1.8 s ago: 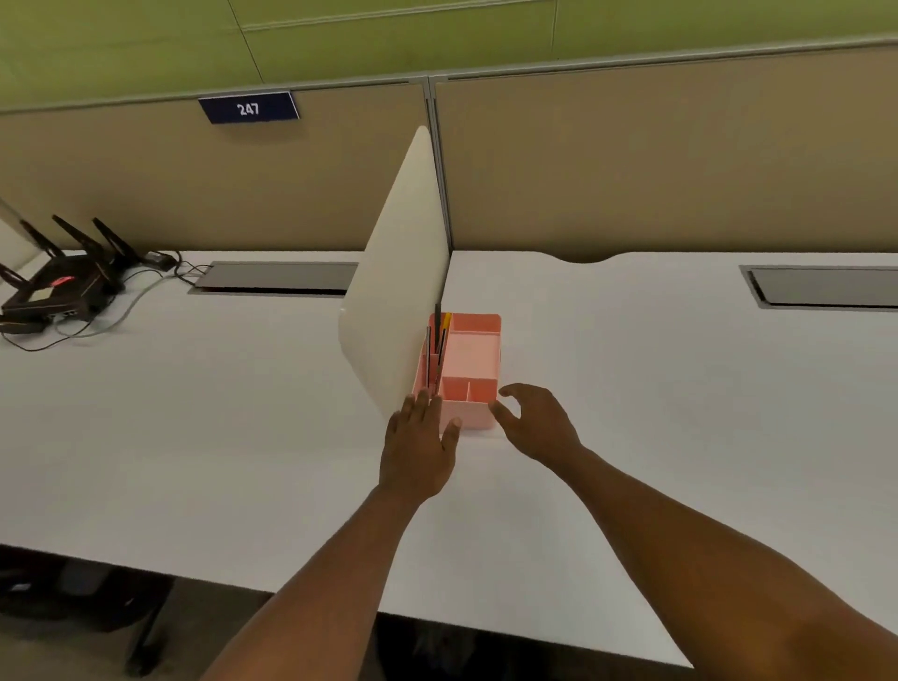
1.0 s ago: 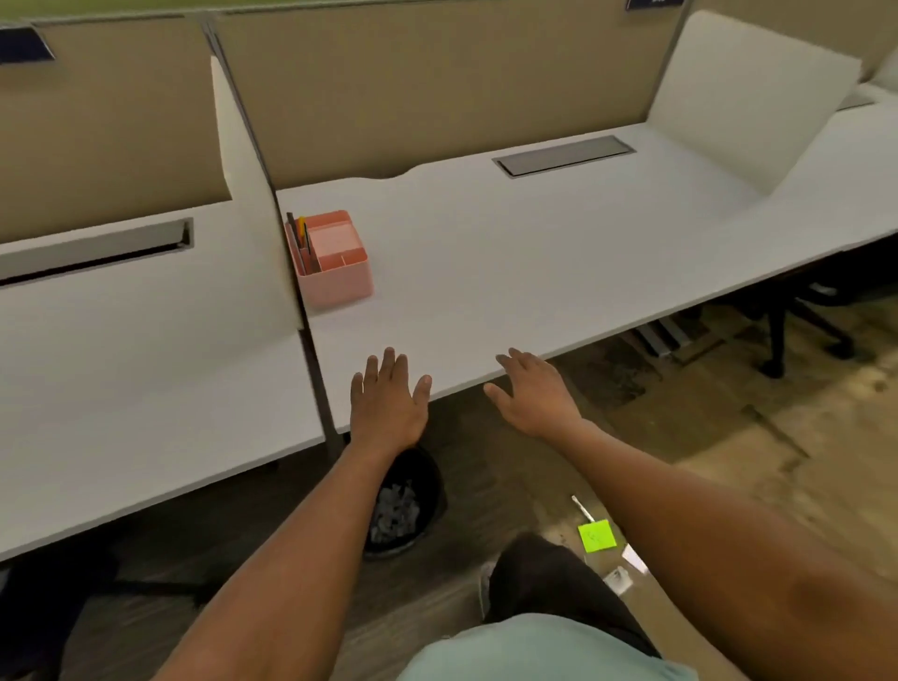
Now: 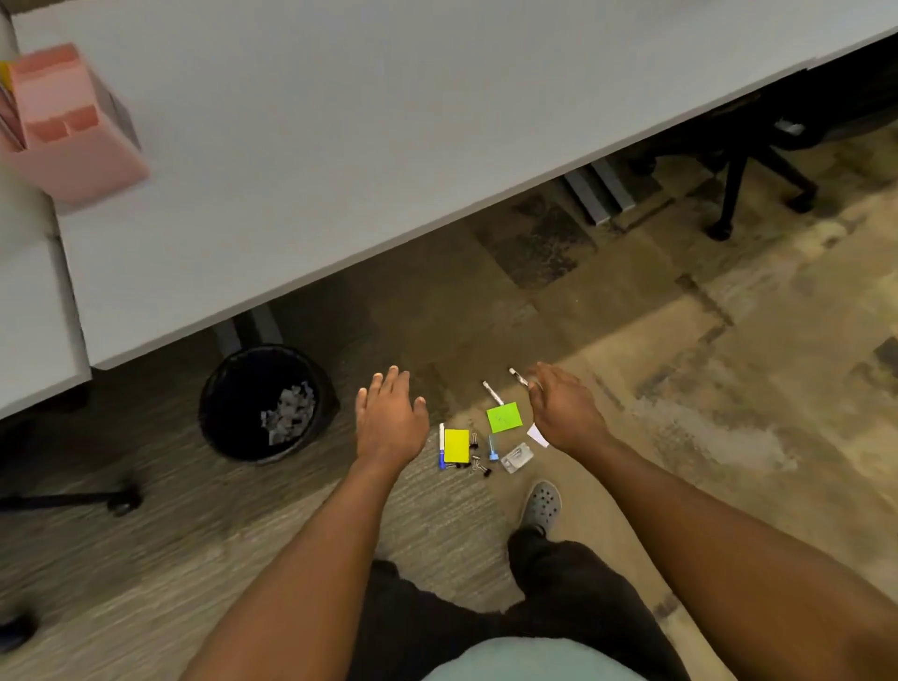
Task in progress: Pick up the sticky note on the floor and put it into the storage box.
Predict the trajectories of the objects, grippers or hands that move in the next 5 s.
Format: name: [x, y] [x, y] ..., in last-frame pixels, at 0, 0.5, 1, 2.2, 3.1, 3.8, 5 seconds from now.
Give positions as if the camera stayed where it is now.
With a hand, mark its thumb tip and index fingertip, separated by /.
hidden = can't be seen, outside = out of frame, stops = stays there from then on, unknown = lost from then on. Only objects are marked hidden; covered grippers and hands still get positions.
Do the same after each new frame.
yellow sticky note pad: [456, 445] [456, 445] [456, 445] [480, 427] [480, 433] [457, 436] [243, 328]
green sticky note pad: [504, 417] [504, 417] [504, 417] [494, 434] [496, 429] [476, 423] hidden
note pad with white printed backing: [537, 435] [537, 435] [537, 435] [537, 435] [539, 432] [534, 421] [264, 277]
left hand: [419, 396]/[402, 371] [467, 420]/[457, 405] [459, 448]/[458, 432] [474, 425]/[473, 423] [472, 436]/[480, 427] [451, 440]/[459, 428] [222, 346]/[228, 321]
right hand: [533, 385]/[533, 368] [545, 414]/[542, 406] [507, 447]/[508, 447] [501, 426]/[493, 425] [540, 439]/[557, 424] [540, 423]/[543, 428] [248, 264]/[265, 288]

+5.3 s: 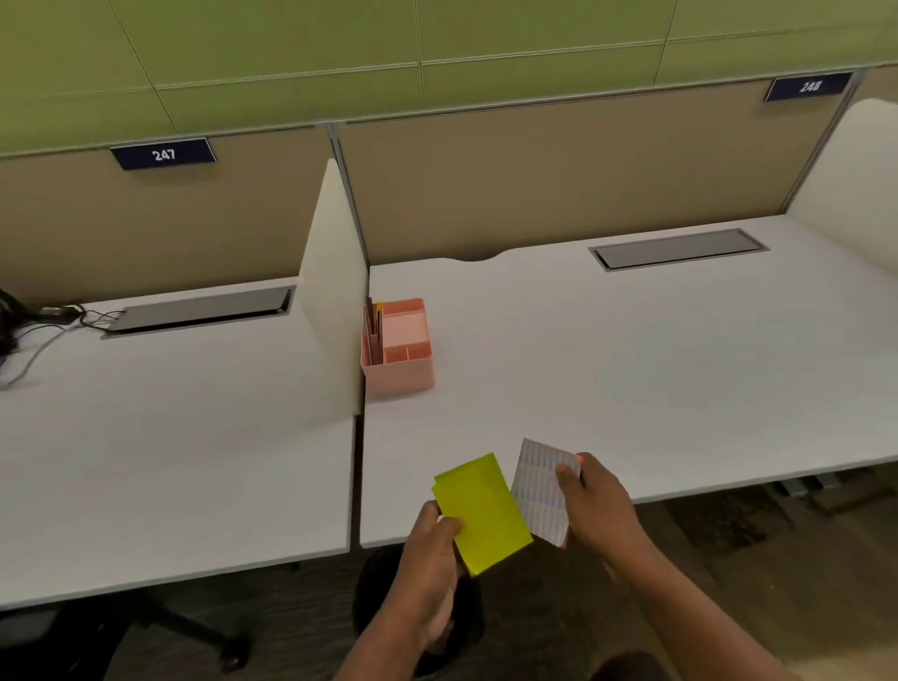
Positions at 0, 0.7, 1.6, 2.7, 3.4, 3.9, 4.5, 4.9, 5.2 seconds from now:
yellow sticky note pad: [483, 513] [419, 377] [434, 338] [448, 390] [418, 310] [399, 277] [398, 309] [401, 306] [406, 306]
note pad with white printed backing: [544, 491] [454, 359] [439, 305] [454, 368] hidden hidden hidden hidden hidden
left hand: [461, 523]/[470, 503] [399, 370]/[407, 362] [423, 348]/[423, 332] [443, 398]/[438, 389] [417, 329]/[396, 316] [427, 347]/[360, 339] stops
right hand: [561, 463]/[558, 470] [453, 340]/[443, 348] [444, 335]/[435, 325] [460, 390]/[450, 387] [433, 302]/[423, 304] [415, 265]/[407, 268] [412, 313]/[405, 307] stops

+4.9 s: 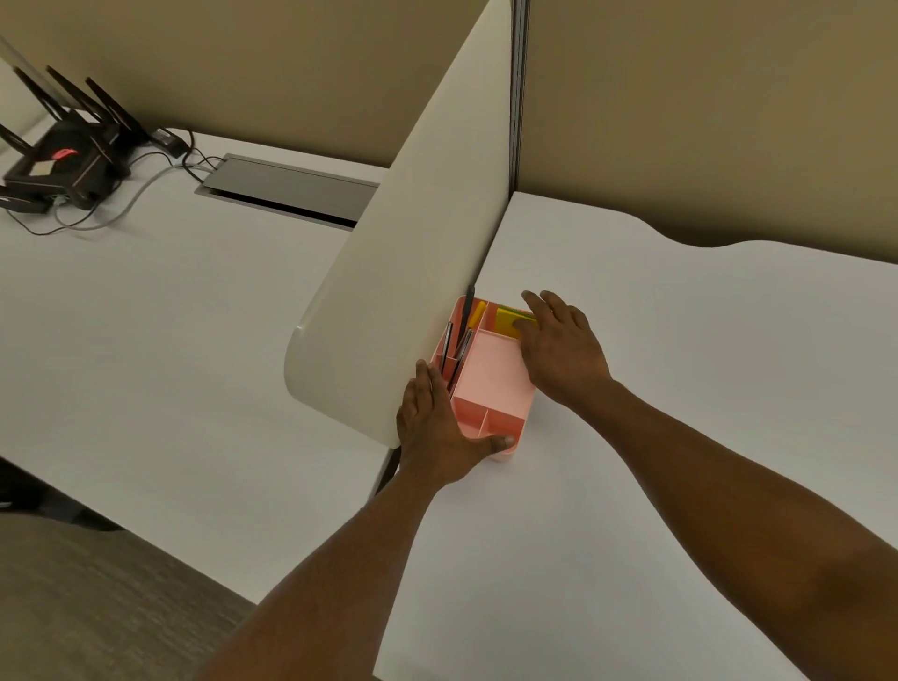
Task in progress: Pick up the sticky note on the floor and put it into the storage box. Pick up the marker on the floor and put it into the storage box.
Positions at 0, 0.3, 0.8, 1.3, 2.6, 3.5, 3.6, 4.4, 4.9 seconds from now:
left hand: [510, 436]/[430, 362] [511, 436]/[431, 363] [456, 529]/[420, 454] outside outside unknown
right hand: [517, 348]/[520, 326] [515, 367]/[526, 334] [509, 533]/[542, 478] outside outside outside outside outside outside

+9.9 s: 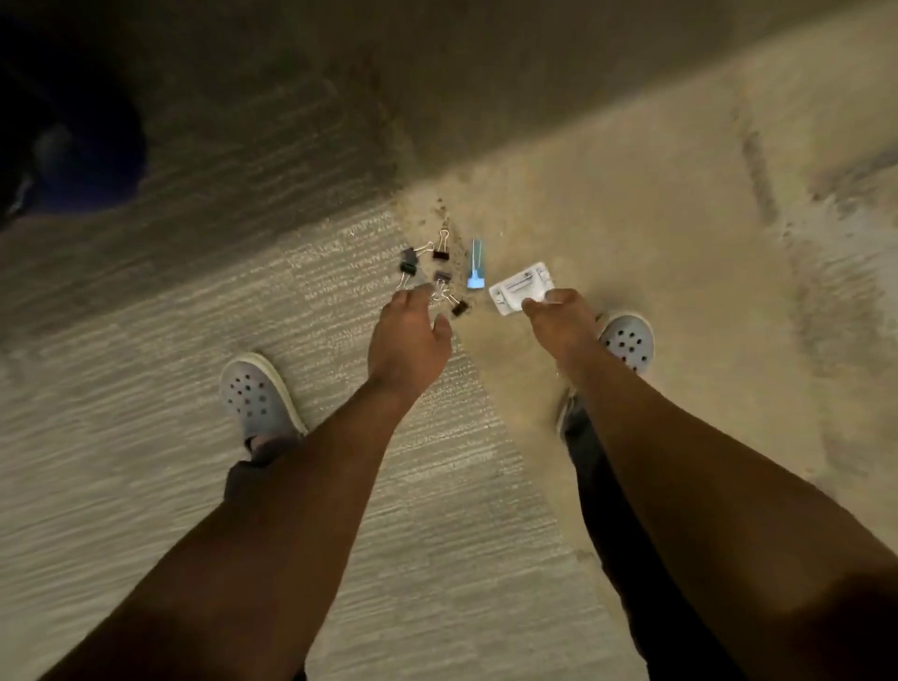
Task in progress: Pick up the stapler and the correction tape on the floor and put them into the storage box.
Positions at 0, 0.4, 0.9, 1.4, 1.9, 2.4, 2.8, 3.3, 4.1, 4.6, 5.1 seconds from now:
small grey stapler / punch: [521, 288] [522, 287] [507, 333] hidden hidden hidden hidden hidden hidden hidden hidden
light blue correction tape: [476, 264] [477, 256] [400, 313] hidden hidden hidden hidden hidden hidden hidden hidden
left hand: [441, 316]/[428, 283] [486, 268]/[462, 272] [418, 330]/[397, 342] unknown
right hand: [524, 299]/[540, 298] [513, 293]/[517, 305] [503, 335]/[501, 339] unknown

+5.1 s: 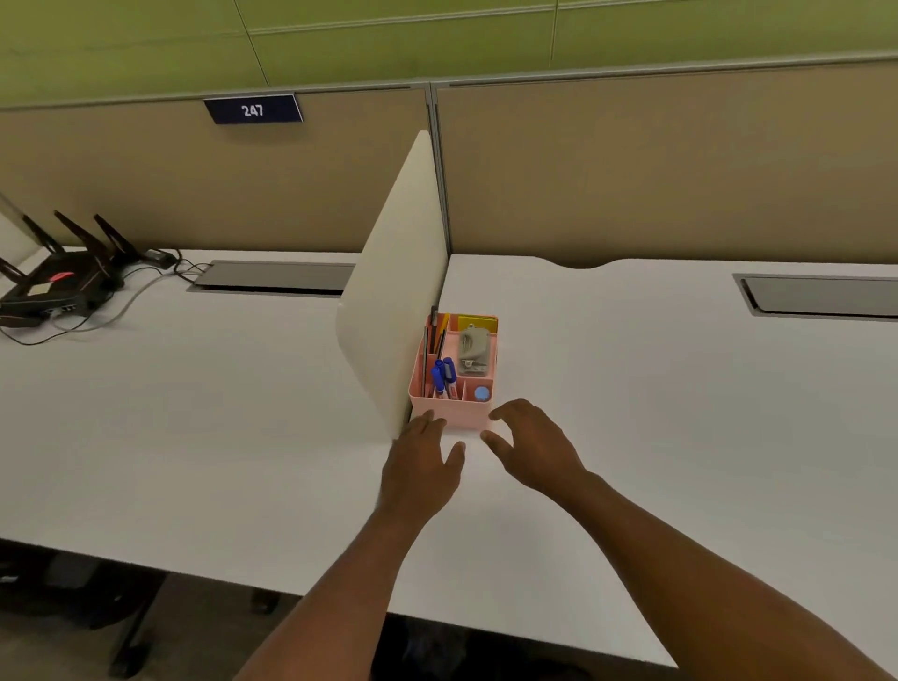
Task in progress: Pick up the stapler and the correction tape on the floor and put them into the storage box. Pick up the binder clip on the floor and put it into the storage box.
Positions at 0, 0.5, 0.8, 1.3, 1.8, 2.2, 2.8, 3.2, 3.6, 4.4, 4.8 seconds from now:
left hand: [460, 439]/[439, 414] [486, 661]/[465, 567] outside outside outside outside outside outside outside outside outside
right hand: [481, 433]/[490, 413] [497, 673]/[525, 602] outside outside outside outside outside outside outside outside outside

